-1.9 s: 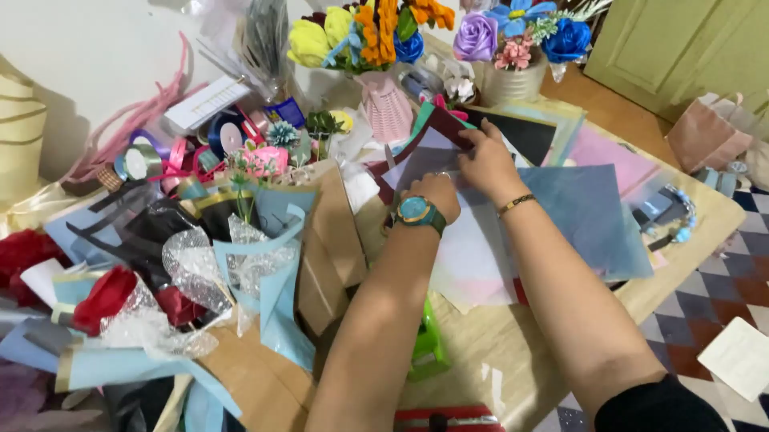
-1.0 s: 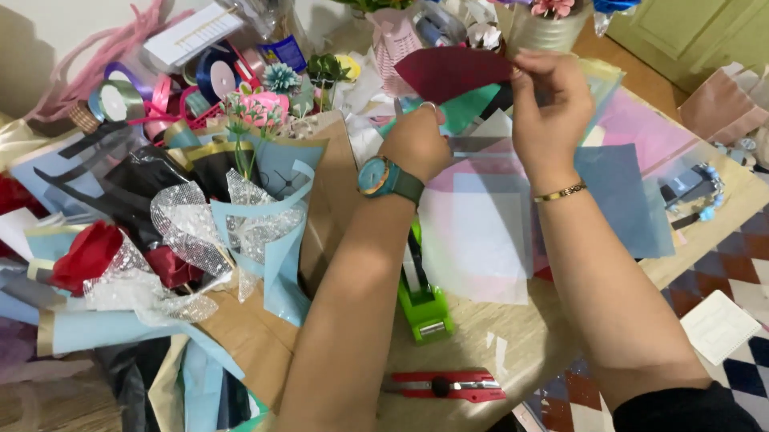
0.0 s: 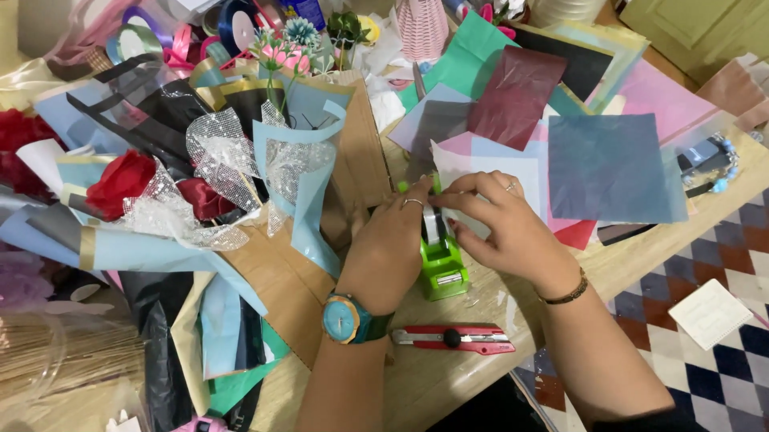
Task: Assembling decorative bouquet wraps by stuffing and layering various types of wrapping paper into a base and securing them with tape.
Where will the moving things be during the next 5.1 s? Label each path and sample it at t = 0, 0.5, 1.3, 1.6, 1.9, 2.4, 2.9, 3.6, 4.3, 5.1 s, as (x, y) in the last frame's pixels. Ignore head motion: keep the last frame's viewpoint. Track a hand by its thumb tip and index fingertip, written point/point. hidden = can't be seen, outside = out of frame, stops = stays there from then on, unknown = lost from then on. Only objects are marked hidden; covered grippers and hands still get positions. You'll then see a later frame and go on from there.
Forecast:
maroon wrapping paper sheet: (517, 97) (517, 97) (517, 97) (517, 97) (517, 97) (510, 73) (399, 198) (212, 281) (214, 292) (241, 243)
left hand: (401, 231)/(424, 177) (426, 251)/(429, 180) (436, 261)/(441, 215) (436, 239)/(444, 207) (472, 179)/(467, 148) (494, 136)/(467, 101) (419, 299)/(389, 260) (258, 321)/(245, 297) (212, 332)/(244, 300) (279, 321)/(269, 298)
right hand: (449, 222)/(433, 202) (431, 241)/(433, 231) (449, 298)/(447, 286) (466, 301)/(449, 287) (514, 161)/(519, 150) (514, 104)/(521, 81) (454, 247)/(474, 178) (309, 309)/(294, 275) (309, 314)/(302, 294) (307, 291)/(305, 256)

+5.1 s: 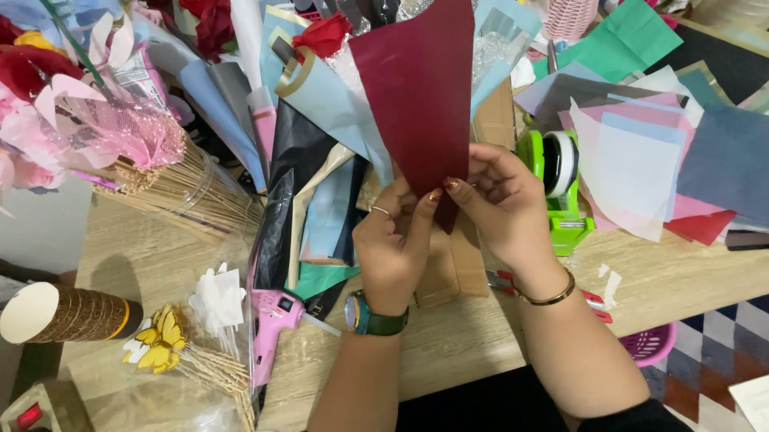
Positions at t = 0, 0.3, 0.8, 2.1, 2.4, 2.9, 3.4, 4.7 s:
maroon wrapping paper sheet: (423, 106) (448, 108) (438, 109) (463, 102) (467, 105) (502, 105) (484, 95) (485, 102)
rose bouquet with cardboard base and blue wrap: (396, 90) (396, 90) (396, 90) (396, 90) (396, 90) (396, 90) (404, 102) (407, 120)
left hand: (430, 191)/(422, 171) (428, 195)/(420, 184) (423, 190)/(413, 201) (460, 204)/(457, 186) (455, 198)/(443, 174) (463, 203)/(441, 183) (435, 169)/(358, 167) (479, 209)/(379, 168)
right hand: (448, 183)/(458, 147) (441, 198)/(453, 152) (452, 176)/(457, 171) (468, 188)/(478, 137) (467, 181)/(472, 156) (470, 181)/(470, 164) (459, 171)/(460, 160) (484, 127)/(499, 117)

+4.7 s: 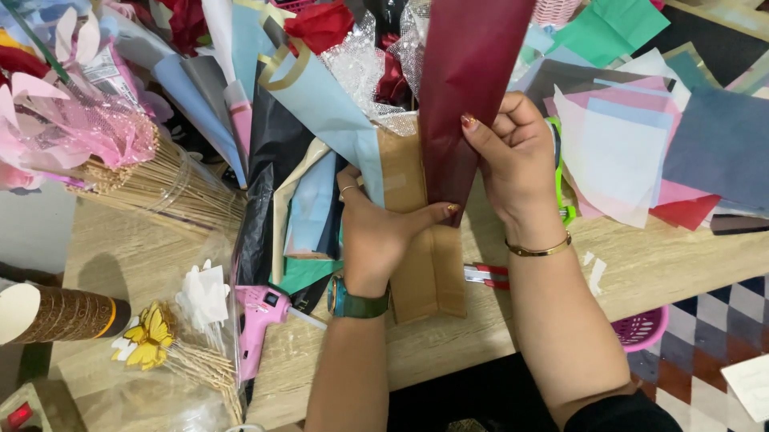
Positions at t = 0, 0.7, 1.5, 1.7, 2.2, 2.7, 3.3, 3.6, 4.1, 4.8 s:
maroon wrapping paper sheet: (465, 90) (423, 97) (421, 95) (406, 95) (406, 100) (406, 95) (417, 76) (411, 82) (426, 79) (440, 79)
rose bouquet with cardboard base and blue wrap: (387, 110) (376, 118) (362, 115) (356, 120) (350, 122) (346, 115) (357, 97) (344, 105) (371, 94) (371, 94)
left hand: (461, 200)/(362, 160) (442, 183)/(357, 163) (438, 186)/(364, 156) (431, 183)/(362, 158) (446, 180)/(386, 141) (421, 192)/(344, 175) (420, 187)/(415, 150) (417, 179)/(400, 151) (414, 169)/(385, 169) (421, 162)/(393, 137)
right hand: (468, 116)/(483, 105) (436, 159)/(455, 133) (440, 162)/(468, 152) (428, 175)/(432, 141) (427, 225)/(426, 145) (427, 217)/(419, 133) (436, 205)/(436, 120) (429, 208)/(425, 129) (436, 199)/(436, 105) (451, 145)/(496, 123)

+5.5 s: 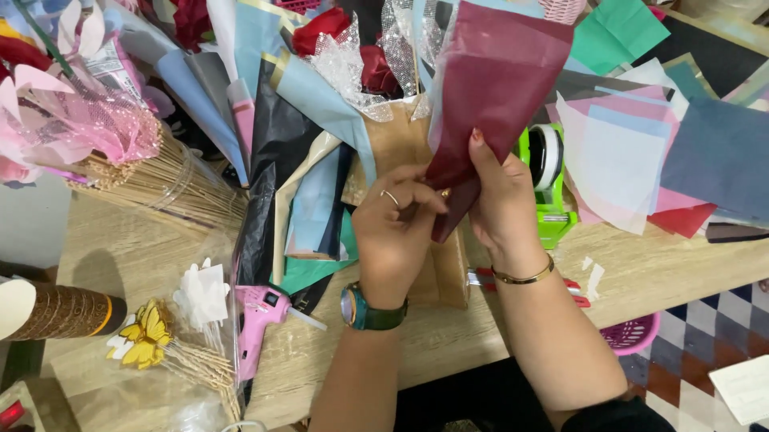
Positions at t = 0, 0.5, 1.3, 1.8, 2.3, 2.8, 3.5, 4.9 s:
maroon wrapping paper sheet: (490, 106) (455, 104) (452, 93) (430, 105) (436, 93) (430, 95) (428, 97) (424, 103)
left hand: (439, 189)/(437, 210) (412, 179)/(385, 180) (413, 161)/(419, 150) (419, 177)/(434, 142) (418, 172)/(402, 169) (411, 172)/(398, 180) (414, 182)/(413, 152) (420, 181)/(417, 151)
right hand: (477, 134)/(464, 149) (476, 139)/(465, 146) (459, 143)/(447, 152) (463, 146)/(451, 152) (440, 154)/(440, 162) (433, 154)/(436, 155) (434, 152)/(441, 154) (447, 145)/(430, 154)

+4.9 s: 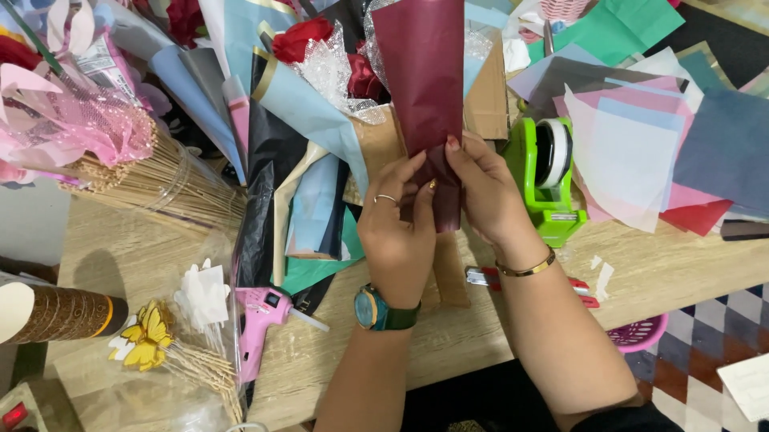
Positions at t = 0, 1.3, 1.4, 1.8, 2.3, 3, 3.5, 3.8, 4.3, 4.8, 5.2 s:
maroon wrapping paper sheet: (428, 98) (417, 96) (418, 96) (418, 97) (422, 99) (443, 99) (510, 87) (508, 94) (496, 95) (489, 106) (488, 111)
rose bouquet with cardboard base and blue wrap: (377, 108) (377, 108) (377, 108) (366, 116) (358, 123) (378, 122) (494, 109) (502, 115) (484, 119) (475, 137) (458, 138)
left hand: (423, 180)/(420, 150) (412, 180)/(405, 137) (413, 174)/(407, 144) (426, 174)/(352, 173) (437, 166)/(385, 155) (482, 194)/(419, 153) (539, 183)/(461, 148) (542, 198)/(463, 159) (536, 190)/(458, 155) (506, 214)/(473, 159) (499, 215)/(453, 155)
right hand: (452, 142)/(434, 151) (420, 186)/(419, 131) (423, 187)/(420, 132) (423, 196)/(420, 136) (435, 221)/(427, 128) (451, 238)/(446, 129) (569, 196)/(571, 191) (564, 190)/(560, 191) (570, 242)/(566, 246) (575, 236)/(566, 229) (524, 202)/(549, 123)

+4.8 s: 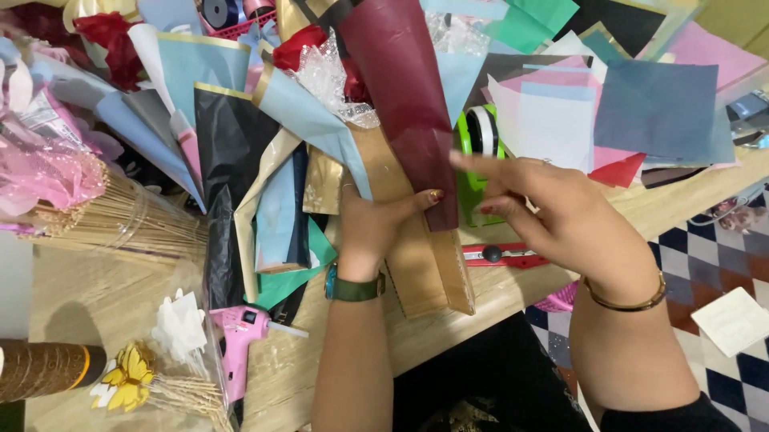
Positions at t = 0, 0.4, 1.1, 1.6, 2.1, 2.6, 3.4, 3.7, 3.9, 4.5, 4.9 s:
maroon wrapping paper sheet: (405, 102) (407, 106) (423, 109) (428, 116) (428, 103) (444, 106) (444, 114) (441, 113) (442, 111) (446, 109) (443, 102)
rose bouquet with cardboard base and blue wrap: (363, 122) (363, 124) (364, 122) (363, 124) (361, 119) (372, 123) (382, 126) (379, 126) (378, 125) stops
left hand: (438, 193)/(404, 151) (433, 195)/(388, 150) (432, 201)/(396, 156) (445, 204)/(402, 161) (433, 200)/(364, 168) (444, 206)/(369, 159) (433, 202)/(364, 170) (427, 201)/(366, 173) (427, 199)/(368, 173) (424, 203)/(364, 173) (416, 204)/(360, 175)
right hand: (497, 201)/(487, 196) (452, 180)/(454, 107) (444, 187)/(464, 135) (431, 190)/(446, 142) (450, 174)/(479, 147) (420, 229)/(408, 166) (488, 164)/(492, 172) (502, 207)/(501, 214) (498, 211)/(497, 212) (453, 191)/(435, 184) (421, 203)/(424, 191)

